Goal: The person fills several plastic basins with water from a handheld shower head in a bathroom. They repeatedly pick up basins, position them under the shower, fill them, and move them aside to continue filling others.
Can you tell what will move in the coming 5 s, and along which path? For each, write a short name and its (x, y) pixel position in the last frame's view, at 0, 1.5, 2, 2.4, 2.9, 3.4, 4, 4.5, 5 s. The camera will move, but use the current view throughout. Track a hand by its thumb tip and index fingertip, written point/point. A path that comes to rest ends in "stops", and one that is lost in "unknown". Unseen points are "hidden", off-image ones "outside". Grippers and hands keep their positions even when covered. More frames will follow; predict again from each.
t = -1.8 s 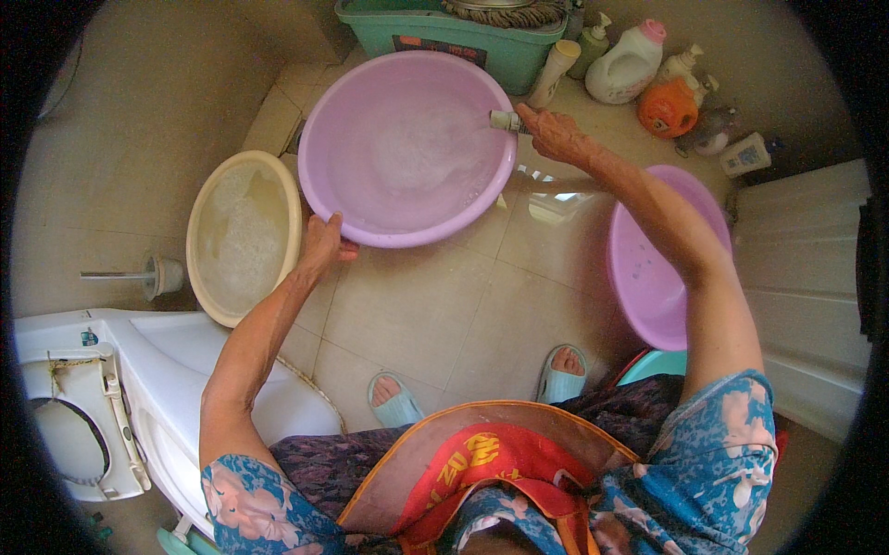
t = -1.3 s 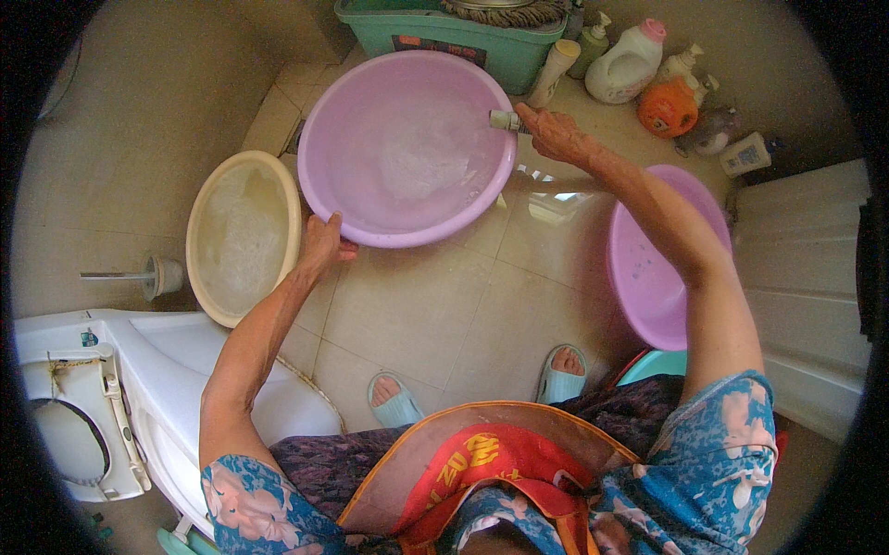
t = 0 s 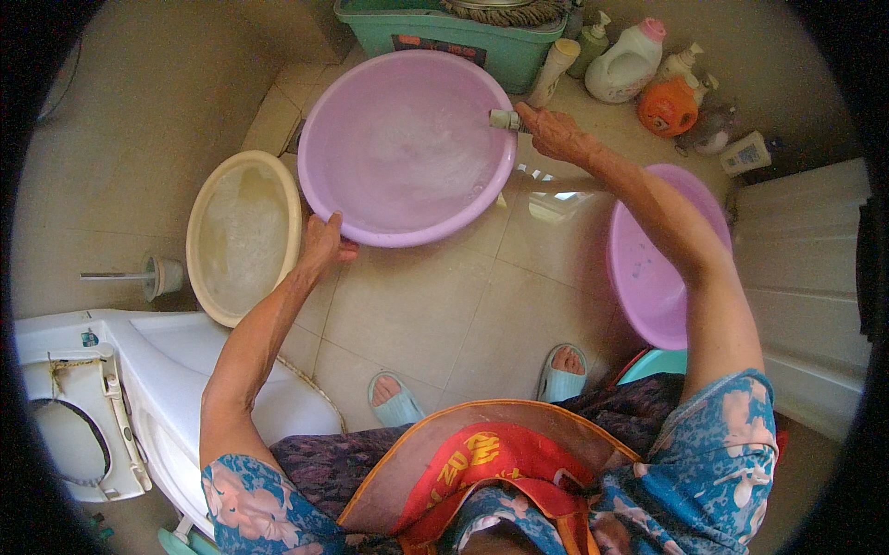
wide light lilac basin: (407, 148) (407, 148) (407, 148) (407, 148) (373, 135) stops
grey water hose with nozzle: (508, 121) (508, 120) (514, 120) (517, 123) (535, 135) (535, 135) hidden hidden hidden
left hand: (338, 212)/(344, 220) (339, 211)/(344, 220) (340, 212)/(345, 220) (337, 213)/(340, 224) (336, 232)/(350, 248) (241, 324)/(254, 329) (225, 313)/(230, 322) (217, 299)/(234, 308) (213, 303)/(229, 313)
right hand: (538, 134)/(523, 112) (538, 133)/(525, 114) (530, 143)/(523, 121) (520, 148)/(524, 116) (572, 175)/(575, 139) (523, 178)/(509, 143) (302, 151)/(305, 137) (292, 172)/(298, 156) (293, 164)/(297, 152)

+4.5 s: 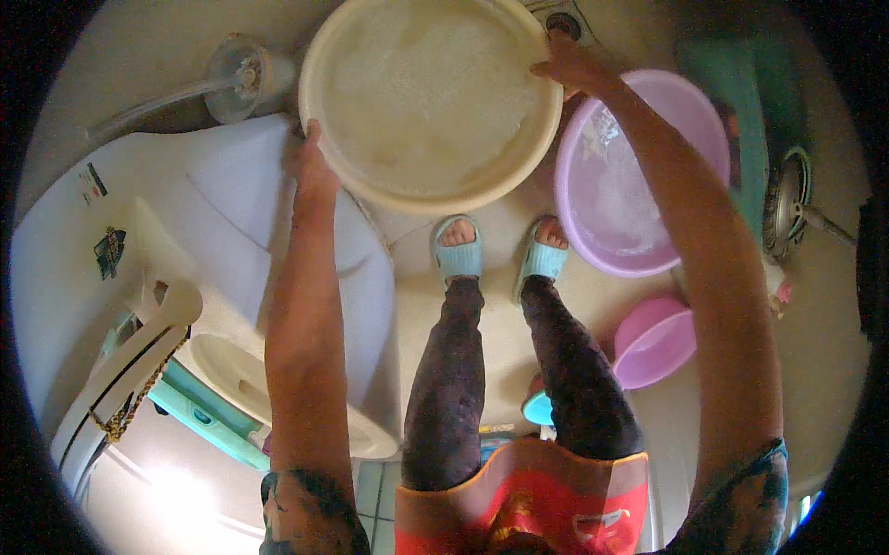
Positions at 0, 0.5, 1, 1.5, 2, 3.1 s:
cream plastic basin: (431, 90) (435, 102) (460, 128) (583, 362) (528, 534) (283, 485)
left hand: (313, 119)/(322, 127) (312, 132)/(320, 140) (307, 159)/(333, 165) (410, 331)/(423, 332) (427, 488)/(441, 476) (267, 418)/(277, 404)
right hand: (533, 70)/(542, 47) (551, 76)/(556, 55) (608, 100)/(607, 70) (736, 310)/(747, 282) (690, 468)/(703, 440) (397, 395)/(403, 381)

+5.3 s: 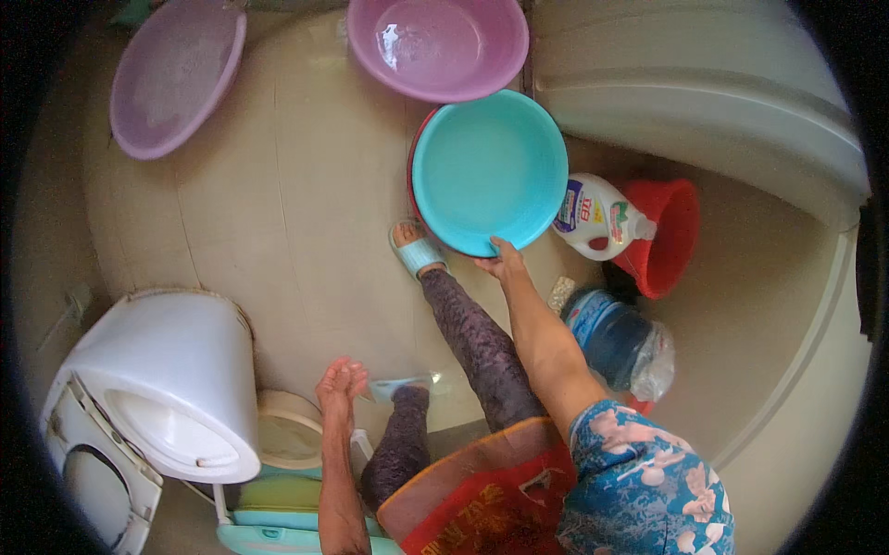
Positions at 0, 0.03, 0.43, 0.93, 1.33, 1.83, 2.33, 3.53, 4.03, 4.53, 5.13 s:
wide light lilac basin: (176, 72) (176, 72) (176, 72) (176, 72) (176, 72) (176, 72) (186, 55) (183, 56) (179, 62) (169, 82) (155, 138)
deep pink-purple basin: (438, 35) (438, 35) (438, 35) (438, 21) (324, 103) (278, 144) stops
grey water hose with nozzle: hidden hidden outside outside outside outside outside outside (290, 5) (335, 80) (345, 75)
turquoise plastic basin: (489, 173) (490, 171) (402, 93) stops
left hand: (342, 370)/(346, 363) (347, 364)/(351, 358) (303, 333)/(306, 328) (223, 253)/(231, 252) (160, 192)/(170, 193) (139, 164)/(146, 165) (142, 140)/(148, 139) (168, 134)/(183, 129) (142, 146)/(153, 147) (114, 161)/(120, 169) (107, 214)/(110, 222)
right hand: (491, 239)/(497, 244) (492, 240)/(497, 245) (515, 129)/(538, 122) (506, 52)/(507, 59) (428, 82)/(425, 84) (339, 72)/(350, 50) outside outside (307, 9)/(291, 4) (361, 68)/(337, 68) (380, 64)/(348, 64)

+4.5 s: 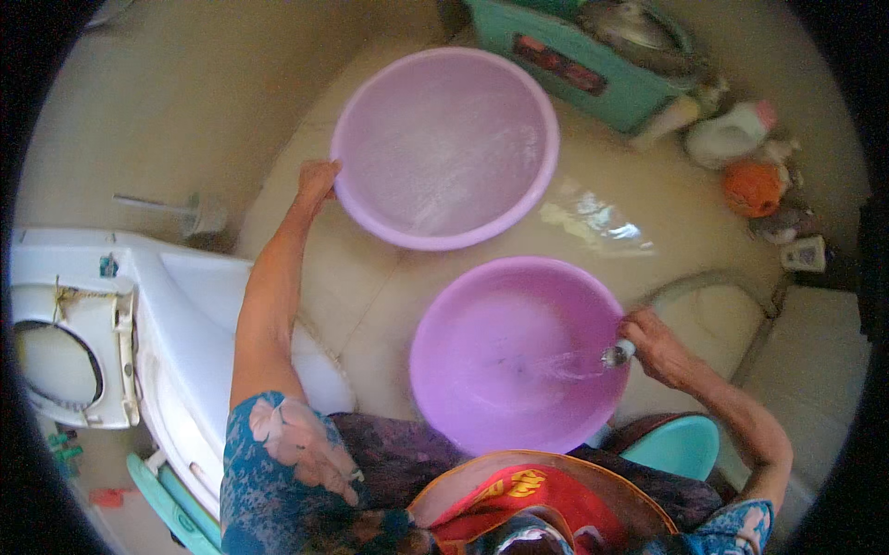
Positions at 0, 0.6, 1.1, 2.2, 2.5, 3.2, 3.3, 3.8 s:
wide light lilac basin: (444, 148) (385, 178) (347, 194) (315, 187) stops
deep pink-purple basin: (520, 358) (520, 358) (520, 358) (517, 302) (531, 248) (522, 172) (523, 172) (513, 150)
grey water hose with nozzle: (621, 352) (630, 356) (619, 339) (621, 329) (639, 265) (634, 194) stops
left hand: (339, 161)/(338, 174) (290, 191)/(287, 201) (257, 214)/(257, 221) (429, 247)/(434, 234) (428, 215)/(430, 204) (431, 199)/(437, 202) (435, 206)/(440, 209) (438, 235)/(437, 234)
right hand: (637, 347)/(624, 334) (653, 357)/(634, 339) (642, 341)/(625, 324) (626, 327)/(618, 310) (627, 277)/(626, 248) (620, 216)/(625, 179) (618, 217)/(622, 178) (625, 222)/(624, 184)

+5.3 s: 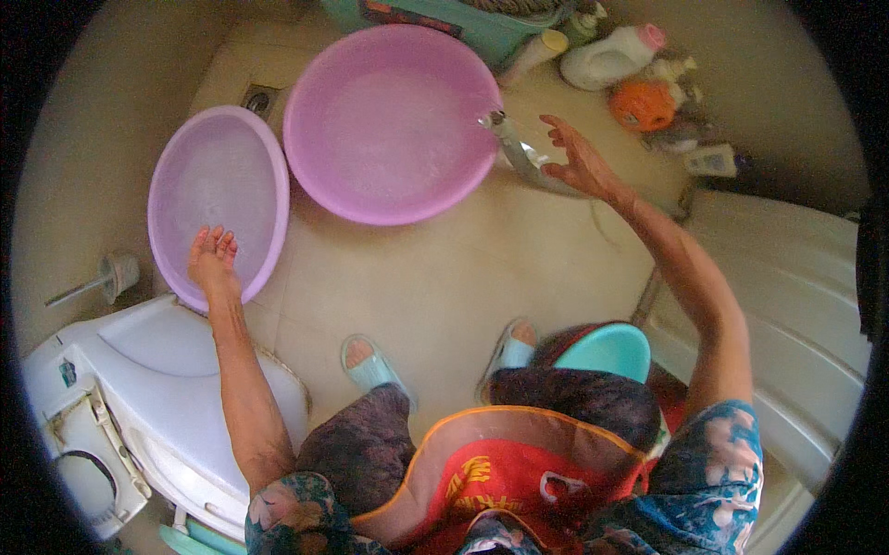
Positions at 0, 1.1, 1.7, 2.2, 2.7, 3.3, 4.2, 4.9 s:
wide light lilac basin: (218, 203) (218, 203) (218, 203) (229, 199) (234, 210) (216, 233) (269, 287) (433, 364)
left hand: (205, 237)/(205, 230) (168, 354)/(161, 335) (144, 300)/(152, 305) (155, 280)/(174, 284) (157, 291)/(175, 289) (126, 316)/(148, 315) (82, 247)/(114, 257) (346, 182)/(341, 216)
right hand: (546, 168)/(545, 120) (283, 455)/(266, 405) (239, 109)/(239, 94) (236, 111)/(239, 84) (237, 119)/(244, 95) (239, 128)/(242, 102) (504, 352)/(537, 330) (565, 483)/(578, 478)

